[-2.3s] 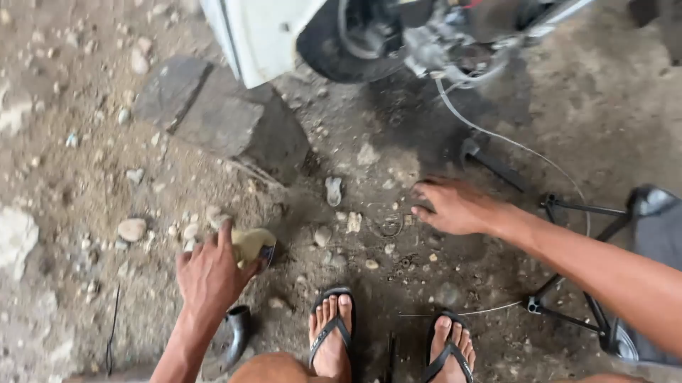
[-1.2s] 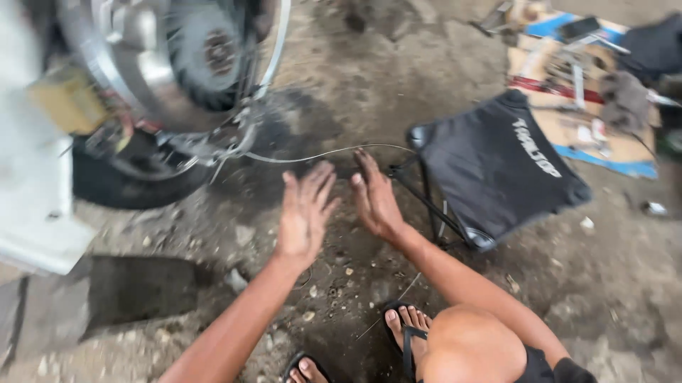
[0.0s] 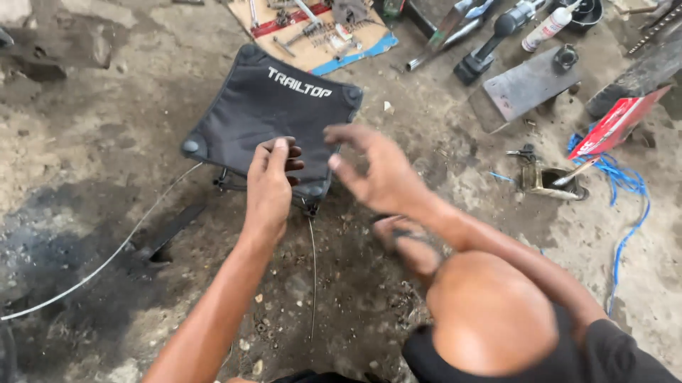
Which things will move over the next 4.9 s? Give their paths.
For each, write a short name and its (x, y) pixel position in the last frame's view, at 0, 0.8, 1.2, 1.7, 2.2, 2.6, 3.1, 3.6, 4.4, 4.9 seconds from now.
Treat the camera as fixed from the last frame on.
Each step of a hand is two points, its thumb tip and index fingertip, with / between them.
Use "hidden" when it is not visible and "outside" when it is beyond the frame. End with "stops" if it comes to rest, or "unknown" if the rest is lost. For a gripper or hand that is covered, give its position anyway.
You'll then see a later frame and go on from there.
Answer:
white squeeze bottle with nozzle: (548, 28) (548, 28) (553, 23) (565, 10) outside (431, 22) (191, 229) (179, 305) (126, 335) (125, 322)
left hand: (283, 142)/(293, 143) (500, 53)/(489, 46) (526, 28)/(533, 10) (500, 46)/(519, 25) (507, 46)/(508, 12) (433, 69)/(385, 21) (228, 247)/(177, 239) (191, 310)/(163, 310) (106, 335)/(113, 329) (105, 324)/(134, 309)
right hand: (332, 163)/(325, 136) (550, 33)/(562, 30) (546, 21)/(577, 14) (559, 8)/(585, 2) outside (430, 44)/outside (197, 269)/(161, 208) (168, 336)/(144, 289) (67, 369)/(94, 341) (53, 374)/(88, 342)

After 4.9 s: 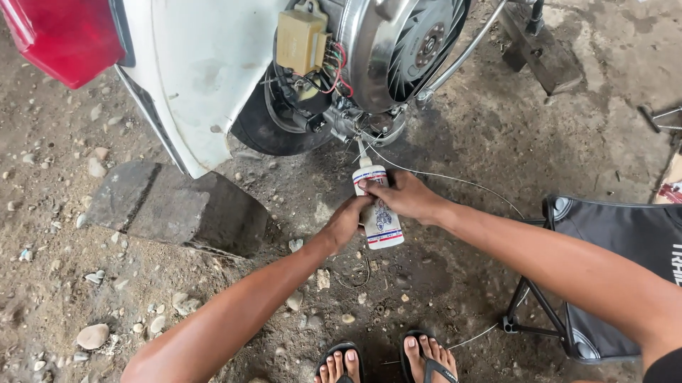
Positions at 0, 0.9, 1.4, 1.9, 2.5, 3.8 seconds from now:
white squeeze bottle with nozzle: (377, 206) (375, 199) (474, 226) (506, 213) (451, 190) outside
left hand: (378, 196)/(378, 203) (387, 181)/(381, 195) (488, 235)/(473, 215) (517, 233)/(505, 198) (464, 207)/(446, 182) outside
right hand: (361, 190)/(370, 194) (407, 218)/(408, 206) (579, 281)/(587, 258) outside outside outside

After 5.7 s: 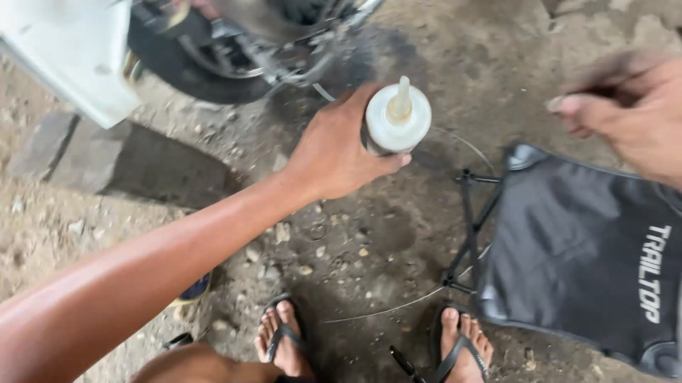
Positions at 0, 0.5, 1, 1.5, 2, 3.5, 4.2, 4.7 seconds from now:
white squeeze bottle with nozzle: (395, 122) (216, 174) (258, 155) (261, 169) (253, 137) (174, 141) stops
small metal plug bolt: (555, 104) (417, 130) (304, 151) (292, 144) (323, 132) (263, 141) (249, 140) (240, 140)
small metal washer: hidden hidden (302, 149) (291, 142) (322, 130) (249, 144) (244, 144) (235, 141)
left hand: (409, 160)/(391, 86) (265, 190)/(256, 151) (290, 170)/(276, 144) (289, 183)/(280, 153) (285, 151)/(268, 131) (242, 150)/(246, 149) (239, 156)/(241, 151) (237, 151)/(231, 138)
right hand: (560, 98)/(570, 88) (338, 165)/(340, 164) (307, 150)/(305, 147) (294, 145)/(294, 141) (325, 136)/(324, 127) (264, 146)/(263, 135) (251, 143)/(256, 136) (243, 141)/(249, 138)

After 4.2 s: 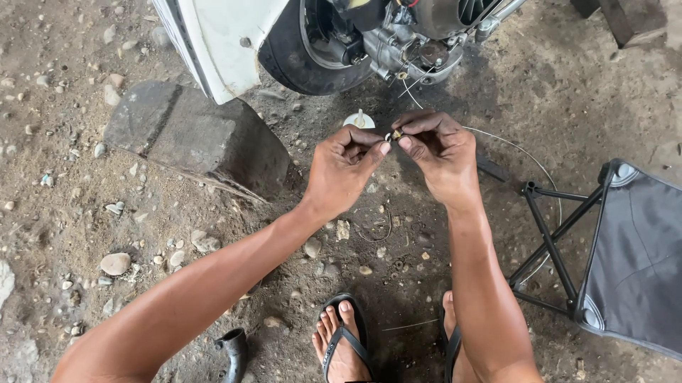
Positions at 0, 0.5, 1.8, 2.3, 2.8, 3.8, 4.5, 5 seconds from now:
small metal plug bolt: (396, 134) (395, 133) (420, 139) (419, 147) (415, 150) (412, 146) (418, 151) (406, 144)
small metal washer: (388, 137) (389, 134) (418, 139) (415, 148) (413, 150) (407, 146) (414, 151) (403, 142)
left hand: (381, 149)/(380, 144) (389, 144)/(385, 130) (410, 142)/(416, 134) (409, 155)/(417, 140) (410, 155)/(418, 139) (402, 151)/(412, 134) (410, 156)/(421, 139) (397, 152)/(405, 134)
right hand: (400, 137)/(405, 131) (399, 134)/(404, 132) (426, 132)/(406, 143) (439, 133)/(413, 155) (429, 141)/(413, 167) (419, 156)/(420, 135) (433, 144)/(412, 150) (422, 161)/(432, 132)

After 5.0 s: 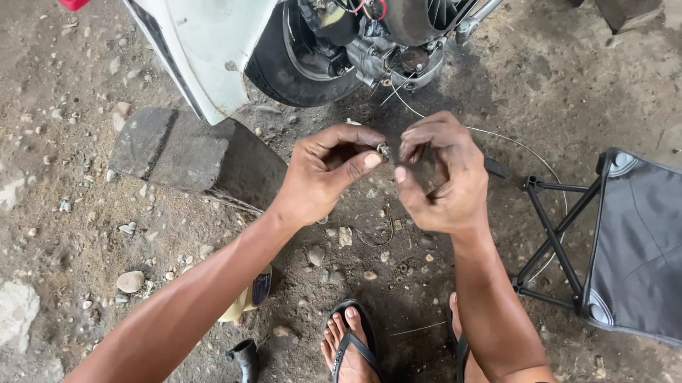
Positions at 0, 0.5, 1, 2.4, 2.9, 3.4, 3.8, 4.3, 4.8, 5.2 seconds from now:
small metal plug bolt: (384, 150) (390, 148) (395, 150) (399, 155) (389, 148) (396, 151) (400, 157) (394, 158) (395, 160) hidden
small metal washer: (380, 149) (386, 148) (391, 152) (396, 155) (386, 148) (393, 151) (398, 157) (392, 158) (393, 160) hidden
left hand: (376, 158)/(381, 140) (380, 155)/(386, 134) (383, 154)/(390, 143) (388, 157)/(398, 146) (380, 150)/(386, 139) (388, 150)/(396, 143) (394, 153)/(402, 148) (390, 159)/(393, 149) (390, 161)/(398, 150) (379, 152)/(386, 143)
right hand: (401, 165)/(407, 137) (394, 152)/(396, 140) (401, 149)/(396, 150) (415, 142)/(394, 176) (398, 149)/(398, 140) (411, 150)/(404, 144) (419, 149)/(399, 153) (416, 143)/(391, 165) (408, 157)/(395, 163) (413, 152)/(389, 164)

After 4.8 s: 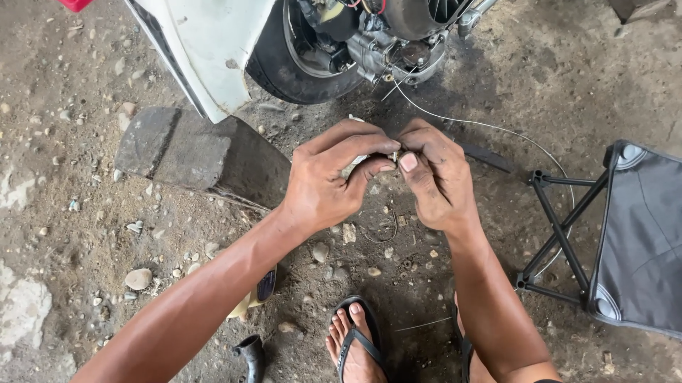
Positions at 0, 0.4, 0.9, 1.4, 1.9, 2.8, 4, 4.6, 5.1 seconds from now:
white squeeze bottle with nozzle: (355, 147) (355, 147) (352, 140) (395, 152) (400, 155) (380, 143) (390, 142) stops
left hand: (390, 156)/(398, 145) (380, 148)/(388, 138) (319, 125)/(317, 119) (367, 134)/(372, 133) (367, 130)/(377, 138) (385, 112)/(394, 139) (417, 108)/(380, 131) (415, 106)/(389, 128) (420, 103)/(388, 126)
right hand: (409, 152)/(397, 159) (415, 147)/(391, 160) (339, 161)/(366, 129) (381, 155)/(410, 136) (399, 155)/(428, 130) (398, 132)/(425, 139) (427, 140)/(438, 144) (418, 138)/(433, 142) (424, 136)/(435, 138)

